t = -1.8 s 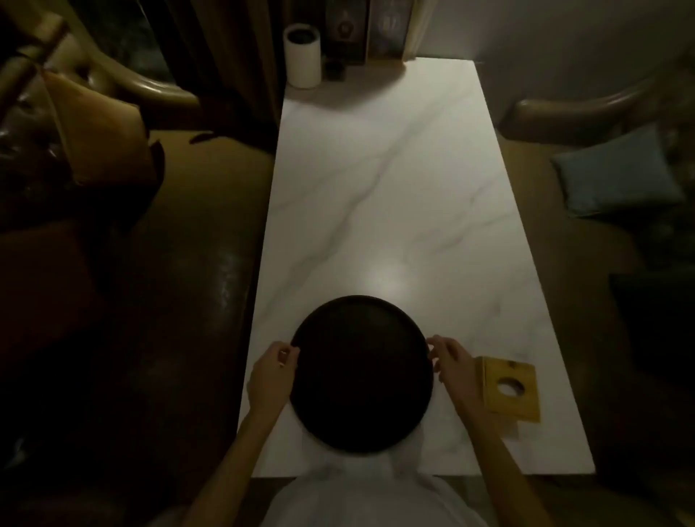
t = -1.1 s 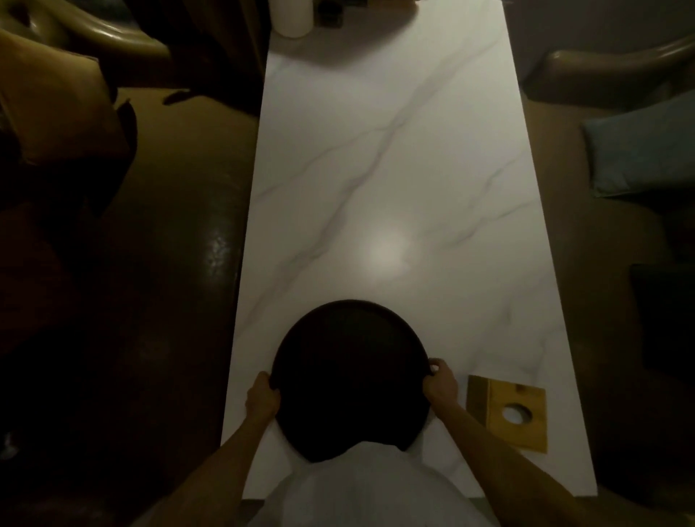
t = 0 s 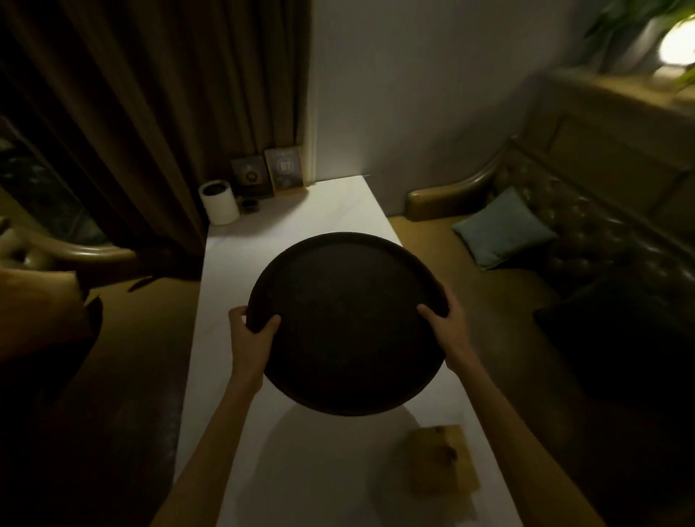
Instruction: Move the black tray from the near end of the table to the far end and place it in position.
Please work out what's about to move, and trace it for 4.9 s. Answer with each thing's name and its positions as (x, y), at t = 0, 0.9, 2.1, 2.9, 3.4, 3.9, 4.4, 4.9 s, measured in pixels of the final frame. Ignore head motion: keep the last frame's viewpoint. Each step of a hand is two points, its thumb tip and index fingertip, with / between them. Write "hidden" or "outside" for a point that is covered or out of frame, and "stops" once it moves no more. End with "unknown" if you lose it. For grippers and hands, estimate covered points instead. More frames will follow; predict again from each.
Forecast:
round black tray: (347, 323) (537, 359) (386, 343) (327, 224) (316, 225) (313, 172) (308, 186) (300, 200)
left hand: (282, 320)/(257, 307) (454, 371)/(406, 365) (347, 433)/(321, 475) (305, 269)/(289, 290) (292, 265)/(278, 278) (290, 194)/(273, 200) (292, 209)/(275, 216) (289, 226)/(273, 235)
right hand: (417, 305)/(427, 283) (585, 306)/(576, 277) (367, 274)/(346, 257) (307, 193)/(289, 183) (306, 200)/(294, 195) (322, 164)/(318, 162) (323, 183)/(325, 182) (316, 196)/(319, 194)

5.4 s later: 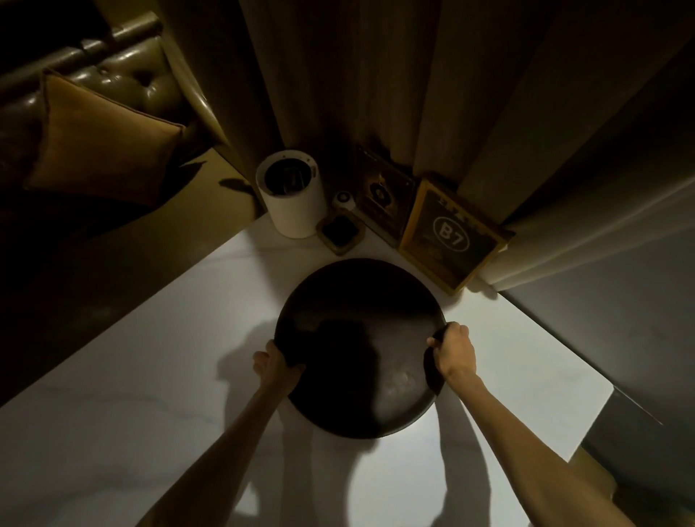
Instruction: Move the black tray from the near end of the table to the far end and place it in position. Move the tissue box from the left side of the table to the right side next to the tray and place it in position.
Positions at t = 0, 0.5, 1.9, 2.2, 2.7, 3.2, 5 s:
round black tray: (361, 348) (367, 345) (366, 336) stops
left hand: (304, 367)/(276, 349) (345, 392)/(316, 355) (342, 397)/(319, 356) (339, 402)/(320, 361) (329, 402)/(316, 361) (186, 492)/(197, 506) outside
right hand: (433, 339)/(444, 332) (387, 377)/(419, 345) (425, 382)/(430, 344) (431, 394)/(426, 349) (426, 402)/(411, 381) (255, 442)/(265, 468) outside

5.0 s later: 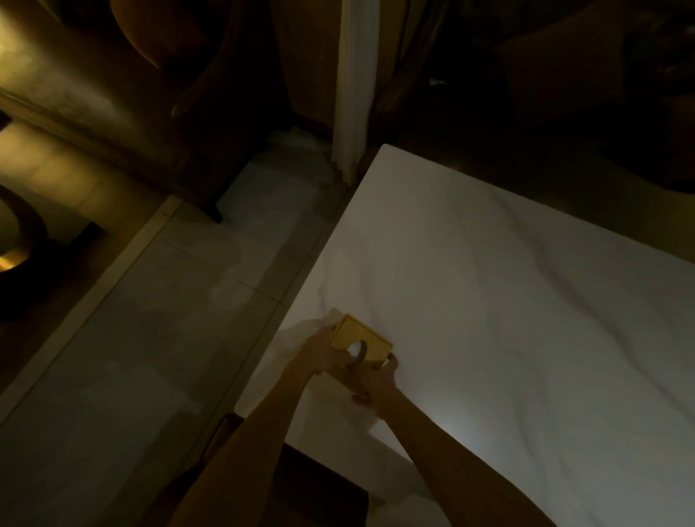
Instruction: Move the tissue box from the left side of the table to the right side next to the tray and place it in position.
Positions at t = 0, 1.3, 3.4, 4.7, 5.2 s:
wooden tissue box: (359, 350) outside outside outside outside
left hand: (351, 371)/(342, 337) outside outside outside outside
right hand: (352, 356)/(386, 353) outside outside outside outside

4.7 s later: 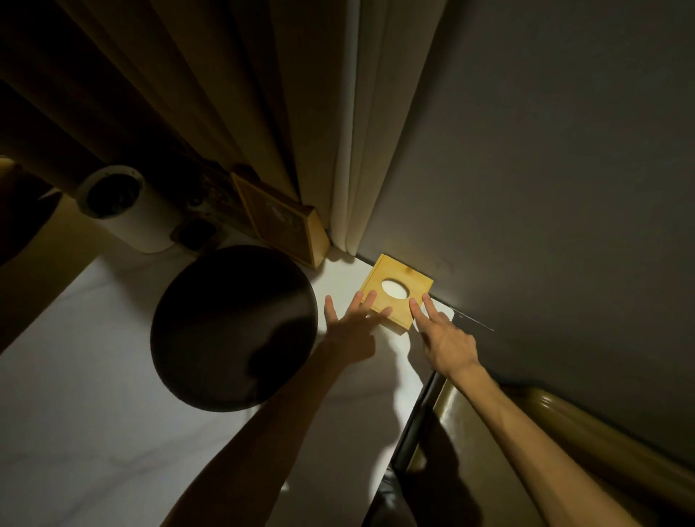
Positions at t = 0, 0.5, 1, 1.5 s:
left hand: (372, 325)/(380, 315) (371, 324)/(372, 314) (384, 332)/(375, 308) (382, 326)/(375, 315)
right hand: (427, 336)/(412, 298) (399, 350)/(403, 309) (404, 323)/(408, 292) (408, 318)/(406, 291)

